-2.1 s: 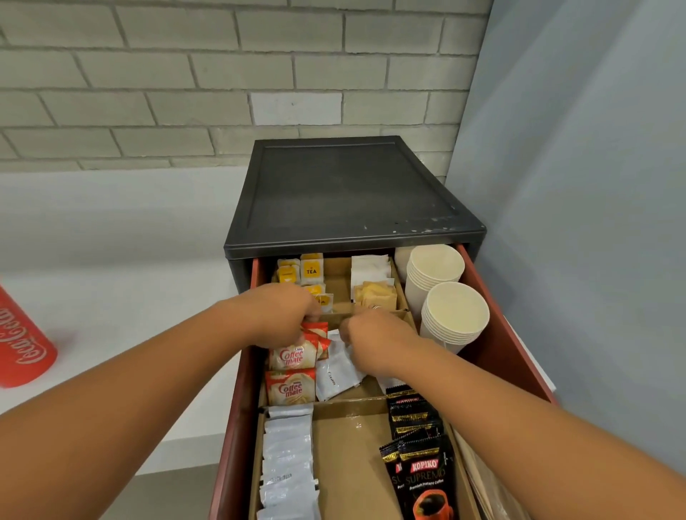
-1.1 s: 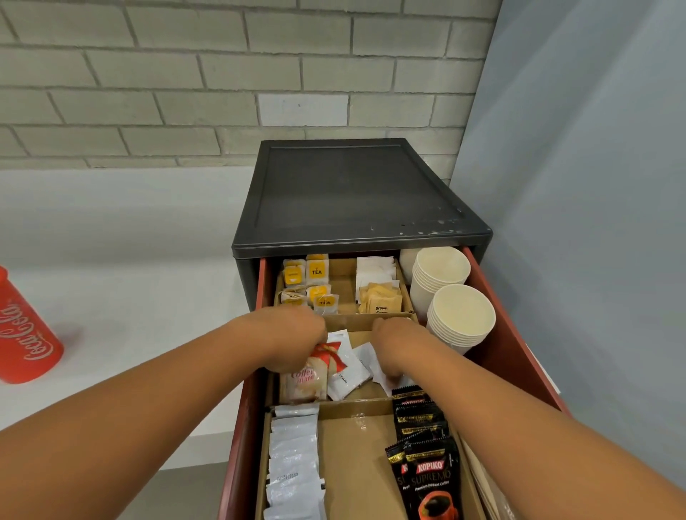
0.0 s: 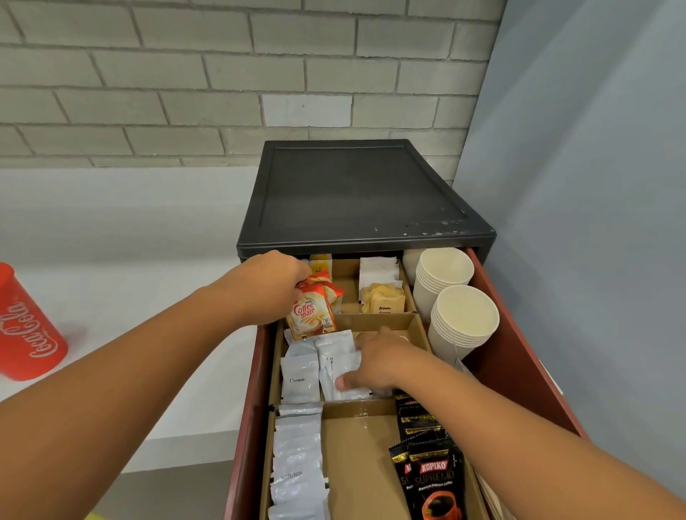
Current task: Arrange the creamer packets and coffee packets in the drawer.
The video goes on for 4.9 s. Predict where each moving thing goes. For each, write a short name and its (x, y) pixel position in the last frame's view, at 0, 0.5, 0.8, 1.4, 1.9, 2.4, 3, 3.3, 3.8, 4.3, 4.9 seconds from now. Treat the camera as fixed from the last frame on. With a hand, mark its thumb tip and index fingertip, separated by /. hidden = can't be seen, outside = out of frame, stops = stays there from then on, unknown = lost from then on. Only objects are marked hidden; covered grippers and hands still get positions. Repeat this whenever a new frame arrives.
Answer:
bunch of red Coffee-mate packets: (313, 307) (310, 301) (307, 299) (314, 313) (315, 367) (349, 376) stops
large bunch of white creamer packets: (344, 368) (340, 375) (338, 379) (357, 380) (379, 378) (373, 287) (358, 290) (358, 287) (373, 289) (376, 288) (380, 286)
left hand: (308, 290)/(309, 282) (304, 286)/(311, 268) (301, 284)/(306, 269) (309, 299)/(313, 287) (315, 333)/(330, 304) (328, 271)/(355, 288) (318, 240)/(364, 254) (343, 251)/(372, 257) (355, 275)/(384, 260) (359, 264)/(387, 253) (358, 246)/(396, 248)
right hand: (333, 381)/(352, 347) (348, 383)/(321, 353) (358, 369)/(301, 351) (369, 394)/(339, 358) (390, 384)/(383, 366) (349, 289)/(357, 270) (347, 292)/(368, 245) (360, 299)/(356, 254) (379, 268)/(386, 267) (361, 311)/(400, 235) (355, 303)/(418, 224)

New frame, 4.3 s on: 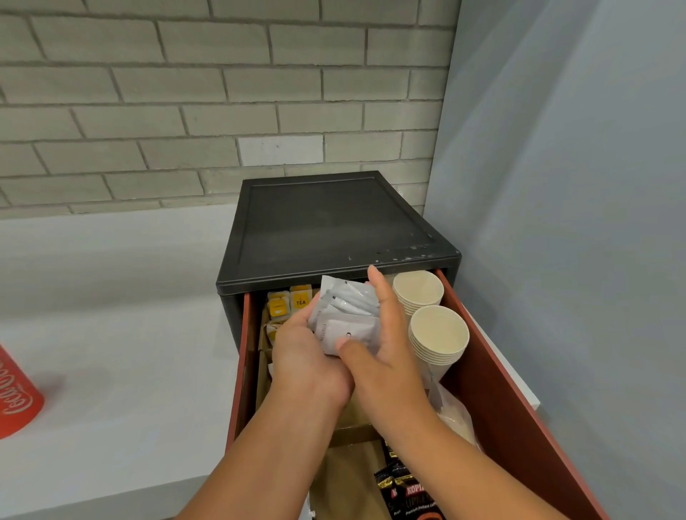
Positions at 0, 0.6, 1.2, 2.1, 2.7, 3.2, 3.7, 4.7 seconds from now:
bunch of red Coffee-mate packets: (326, 403) (326, 403) (326, 403) (308, 404) (318, 401) (317, 398) (311, 401) (308, 400)
large bunch of white creamer packets: (347, 315) (341, 319) (347, 319) (371, 379) (373, 345) (370, 397) (364, 379) (364, 379)
left hand: (331, 293)/(355, 282) (328, 278)/(363, 277) (358, 280)/(369, 291) (343, 361)/(335, 331) (315, 384)/(324, 346) (293, 396)/(306, 385) (295, 390)/(310, 377) (300, 392)/(304, 387)
right hand: (336, 338)/(363, 266) (330, 331)/(378, 254) (337, 336)/(350, 260) (393, 371)/(350, 356) (375, 372)/(352, 343) (355, 365)/(340, 355) (342, 394)/(329, 381) (331, 376)/(321, 378)

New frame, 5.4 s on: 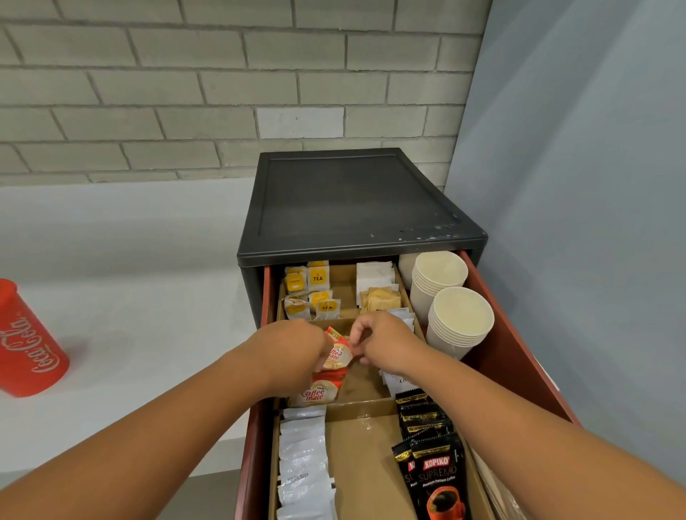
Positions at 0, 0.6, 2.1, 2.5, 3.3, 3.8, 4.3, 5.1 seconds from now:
bunch of red Coffee-mate packets: (328, 367) (325, 374) (306, 366) (307, 373) (312, 346) stops
small bunch of white creamer packets: hidden hidden (374, 331) (348, 351) (370, 295) (369, 299) (373, 299) (373, 308)
left hand: (314, 369)/(321, 362) (320, 365)/(330, 355) (306, 332)/(307, 325) (306, 342)/(309, 330) (374, 309)/(370, 284) (353, 303)/(358, 289) (356, 310)/(358, 295) (379, 309)/(371, 276)
right hand: (355, 348)/(346, 349) (335, 343)/(328, 348) (372, 333)/(379, 303) (352, 350)/(352, 326) (377, 299)/(370, 281) (389, 303)/(381, 284) (401, 276)/(394, 276) (393, 298)/(373, 288)

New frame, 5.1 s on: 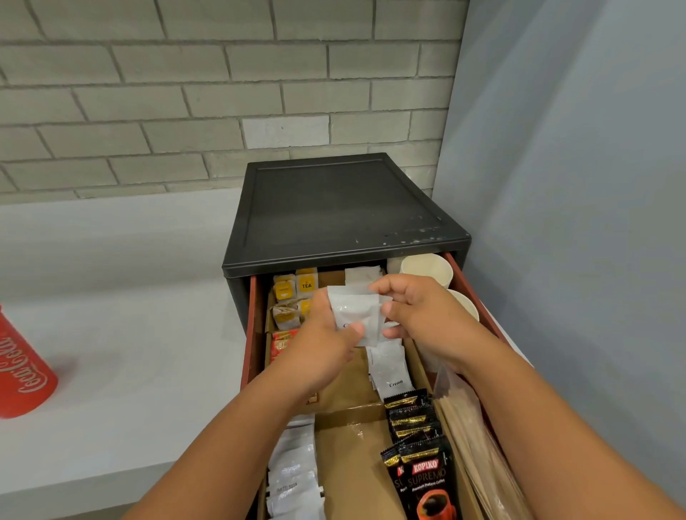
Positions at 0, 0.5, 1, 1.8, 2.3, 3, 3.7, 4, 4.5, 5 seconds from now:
large bunch of white creamer packets: (389, 366) (383, 341) (384, 339) (384, 332) (379, 365) (379, 360) (393, 360) (393, 360) (393, 360) (389, 353)
small bunch of white creamer packets: (357, 314) (380, 382) hidden hidden hidden hidden hidden hidden hidden hidden
left hand: (363, 315)/(354, 282) (360, 367)/(366, 368) (360, 351)/(372, 343) (361, 321)/(376, 333) (351, 308)/(372, 330) (353, 311)/(380, 328) (370, 358)/(377, 354) (387, 360)/(389, 369) (365, 366)/(377, 365) (380, 365)/(379, 356)
right hand: (376, 303)/(356, 294) (393, 359)/(376, 358) (385, 358)/(365, 343) (370, 369)/(355, 350) (385, 358)/(357, 307) (389, 381)/(369, 314) (416, 341)/(381, 306) (413, 340)/(387, 295) (421, 337)/(374, 292) (407, 361)/(391, 354)

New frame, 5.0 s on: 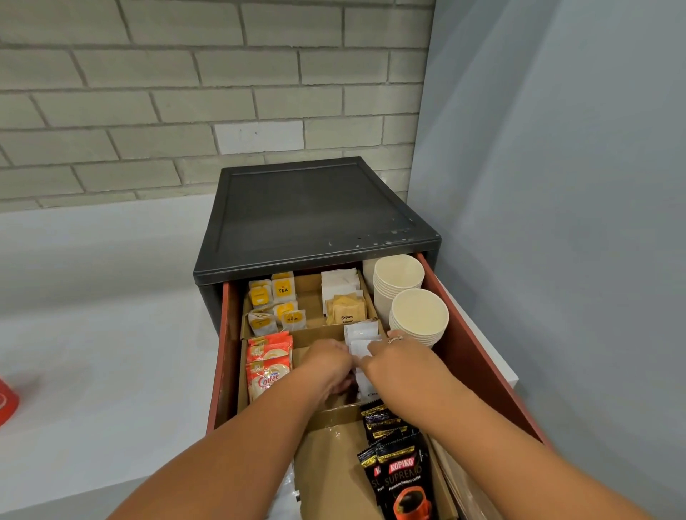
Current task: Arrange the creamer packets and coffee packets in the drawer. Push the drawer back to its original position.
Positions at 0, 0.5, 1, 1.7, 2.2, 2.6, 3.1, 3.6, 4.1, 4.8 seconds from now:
red plastic drawer: (349, 406) (349, 406) (349, 406) (349, 406) (349, 406) (349, 388) (340, 349) (330, 322) (330, 312) (331, 305)
large bunch of white creamer packets: (364, 354) (362, 360) (378, 370) (378, 370) (378, 370) (378, 370) (378, 370) (378, 370) hidden hidden
left hand: (358, 366)/(356, 358) (350, 349)/(355, 353) (316, 410)/(323, 396) (368, 475)/(365, 419) outside outside/(305, 479) (316, 415)/(292, 344) (300, 317)/(277, 256) (295, 290)/(263, 270) (284, 301)/(265, 271)
right hand: (381, 360)/(367, 354) (380, 358)/(360, 340) (430, 436)/(405, 384) (481, 478)/(462, 442) outside/(473, 475) (466, 495)/(459, 428) (421, 379)/(422, 326) (379, 311)/(396, 238) (367, 265)/(387, 236) (367, 257)/(390, 239)

